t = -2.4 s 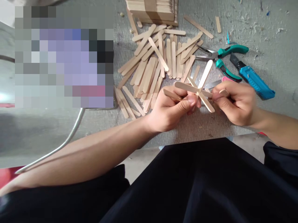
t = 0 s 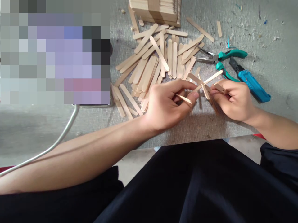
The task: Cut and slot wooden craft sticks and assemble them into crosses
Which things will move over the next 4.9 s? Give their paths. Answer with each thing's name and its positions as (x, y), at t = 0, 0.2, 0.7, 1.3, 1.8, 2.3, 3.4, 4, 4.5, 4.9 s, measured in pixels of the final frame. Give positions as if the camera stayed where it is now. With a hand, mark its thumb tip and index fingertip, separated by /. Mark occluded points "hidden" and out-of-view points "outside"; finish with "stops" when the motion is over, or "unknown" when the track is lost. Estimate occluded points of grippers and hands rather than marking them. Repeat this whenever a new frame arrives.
slotted wooden craft stick: (184, 98) (188, 98) (189, 98) (199, 101) (209, 106) (208, 102) (209, 104) (208, 98) stops
slotted wooden craft stick: (221, 89) (221, 85) (230, 74) (246, 74) (228, 105) (247, 76) (231, 90) (222, 90) (221, 88) (220, 87)
left hand: (203, 98)/(198, 94) (200, 95)/(198, 93) (195, 102)/(194, 97) (192, 100)/(193, 105) (202, 110)/(205, 111) (198, 102)/(203, 102) (202, 105)/(199, 102) (199, 102)/(195, 102) (198, 102)/(197, 104) (199, 103)/(198, 106)
right hand: (211, 93)/(217, 101) (212, 88)/(221, 98) (221, 81)/(221, 83) (241, 84)/(231, 87) (213, 110)/(234, 117) (242, 88)/(232, 97) (231, 104)/(236, 96) (226, 103)/(233, 98) (227, 96)/(226, 95) (225, 96)/(225, 95)

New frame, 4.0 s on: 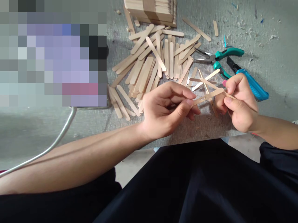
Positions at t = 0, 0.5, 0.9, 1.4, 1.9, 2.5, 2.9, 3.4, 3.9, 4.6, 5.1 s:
slotted wooden craft stick: (205, 98) (205, 96) (206, 97) (210, 100) (210, 107) (203, 99) (200, 95) (199, 95) (194, 88) (193, 87) (196, 92)
slotted wooden craft stick: (219, 89) (218, 87) (217, 86) (214, 94) (206, 105) (201, 100) (197, 96) (196, 96) (191, 91) (190, 93) (194, 98)
notched wooden craft stick: (213, 108) (213, 108) (213, 108) (213, 108) (213, 108) (213, 108) (209, 100) (208, 101) (209, 90) (209, 91) (204, 95)
left hand: (196, 101)/(192, 102) (195, 101)/(194, 104) (196, 103)/(195, 106) (197, 103)/(193, 105) (203, 116)/(207, 113) (200, 106)/(197, 103) (199, 100)/(193, 99) (199, 102)/(191, 99) (194, 97)/(188, 98) (194, 94)/(188, 96) (198, 99)/(188, 99)
right hand: (224, 102)/(231, 97) (224, 95)/(224, 94) (222, 95)/(223, 94) (214, 106)/(220, 109) (209, 114)/(213, 121) (226, 126)/(223, 123) (218, 110)/(221, 109) (220, 104)/(219, 104) (219, 95)/(224, 93) (219, 94)/(220, 92) (212, 101)/(214, 99)

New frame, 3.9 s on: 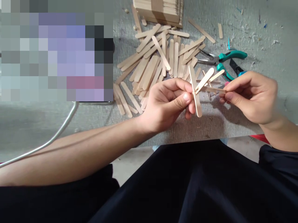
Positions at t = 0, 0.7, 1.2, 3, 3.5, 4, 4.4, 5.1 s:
slotted wooden craft stick: (198, 88) (197, 86) (199, 92) (208, 108) (206, 110) (211, 109) (208, 102) (205, 103)
slotted wooden craft stick: (195, 91) (194, 92) (197, 97) (204, 108) (204, 109) (208, 108) (203, 105) (202, 105)
notched wooden craft stick: (212, 90) (211, 91) (206, 95) (203, 104) (206, 107) (209, 105) (202, 96) (201, 99)
left hand: (198, 97)/(191, 97) (198, 93)/(191, 95) (201, 99)/(191, 99) (210, 115)/(206, 105) (210, 114)/(207, 107) (211, 114)/(207, 105) (211, 113)/(207, 102) (209, 113)/(205, 103)
right hand: (221, 96)/(226, 94) (221, 95)/(223, 92) (214, 102)/(217, 99) (214, 111)/(208, 112) (212, 113)/(206, 117) (208, 114)/(209, 113) (209, 111)/(208, 109) (209, 113)/(208, 117)

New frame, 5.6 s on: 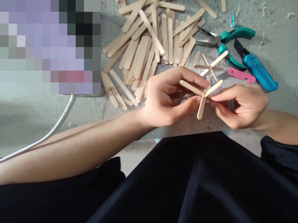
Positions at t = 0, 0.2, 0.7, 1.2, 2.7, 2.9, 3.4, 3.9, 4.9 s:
slotted wooden craft stick: (206, 94) (206, 94) (206, 97) (209, 96) (208, 100) (208, 99) (207, 98) (210, 102) (209, 100)
slotted wooden craft stick: (203, 101) (204, 100) (204, 102) (210, 101) (207, 101) (207, 101) (207, 99) (209, 102) (208, 100)
notched wooden craft stick: (199, 92) (199, 92) (201, 97) (206, 98) (207, 100) (206, 99) (205, 97) (207, 102) (204, 99)
left hand: (207, 101)/(208, 89) (208, 103)/(211, 87) (201, 102)/(208, 93) (202, 102)/(202, 97) (200, 99)/(200, 103) (196, 96)/(199, 100) (198, 103)/(201, 95) (202, 100)/(202, 104) (203, 101)/(204, 101)
right hand: (212, 103)/(210, 104) (213, 102)/(210, 106) (212, 102)/(214, 104) (221, 97)/(230, 102) (217, 99)/(219, 102) (215, 98)/(221, 100) (216, 97)/(220, 95) (214, 104)/(217, 101) (211, 102)/(213, 102)

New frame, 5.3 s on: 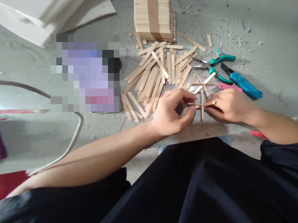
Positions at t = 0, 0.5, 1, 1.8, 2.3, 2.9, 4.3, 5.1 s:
slotted wooden craft stick: (203, 105) (206, 110) (206, 105) (205, 104) (205, 104) (205, 105) (205, 112) (198, 100)
slotted wooden craft stick: (203, 106) (204, 111) (204, 108) (203, 109) (203, 107) (204, 104) (205, 120) (210, 105)
notched wooden craft stick: (200, 105) (201, 112) (200, 107) (200, 106) (199, 104) (198, 103) (200, 117) (202, 105)
left hand: (192, 108)/(194, 103) (205, 116)/(199, 115) (201, 112)/(202, 110) (202, 110)/(202, 110) (202, 110)/(202, 109) (205, 113)/(203, 114) (207, 124)/(205, 117) (206, 108)/(197, 105)
right hand: (205, 109)/(206, 107) (209, 110)/(204, 111) (206, 112)/(201, 113) (205, 113)/(200, 115) (203, 112)/(202, 117) (210, 110)/(204, 105) (209, 115)/(208, 117) (206, 110)/(202, 109)

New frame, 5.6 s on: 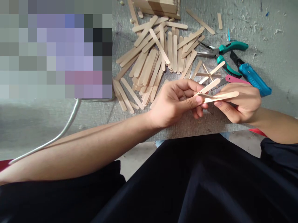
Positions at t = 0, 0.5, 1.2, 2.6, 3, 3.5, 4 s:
three-stick wooden cross: (210, 75) (210, 75) (210, 75) (243, 33) (251, 27) stops
slotted wooden craft stick: (203, 91) (191, 79) (205, 88) hidden hidden hidden hidden
slotted wooden craft stick: (218, 97) (199, 77) (211, 86) hidden hidden hidden hidden
notched wooden craft stick: (210, 97) (216, 92) (215, 91) hidden hidden hidden hidden
blue utility knife: (251, 74) (251, 74) (251, 74) (251, 74) (251, 72) (265, 60) (263, 64)
left hand: (211, 100)/(202, 97) (201, 89)/(197, 83) (203, 94)/(203, 96) (191, 79)/(198, 76) (198, 78)/(209, 76) (213, 59)/(215, 62) (196, 59)/(199, 56)
right hand: (215, 102)/(210, 106) (216, 97)/(214, 101) (201, 98)/(206, 102) (219, 64)/(229, 42) (224, 71)/(232, 63) (238, 59)/(253, 50) unknown

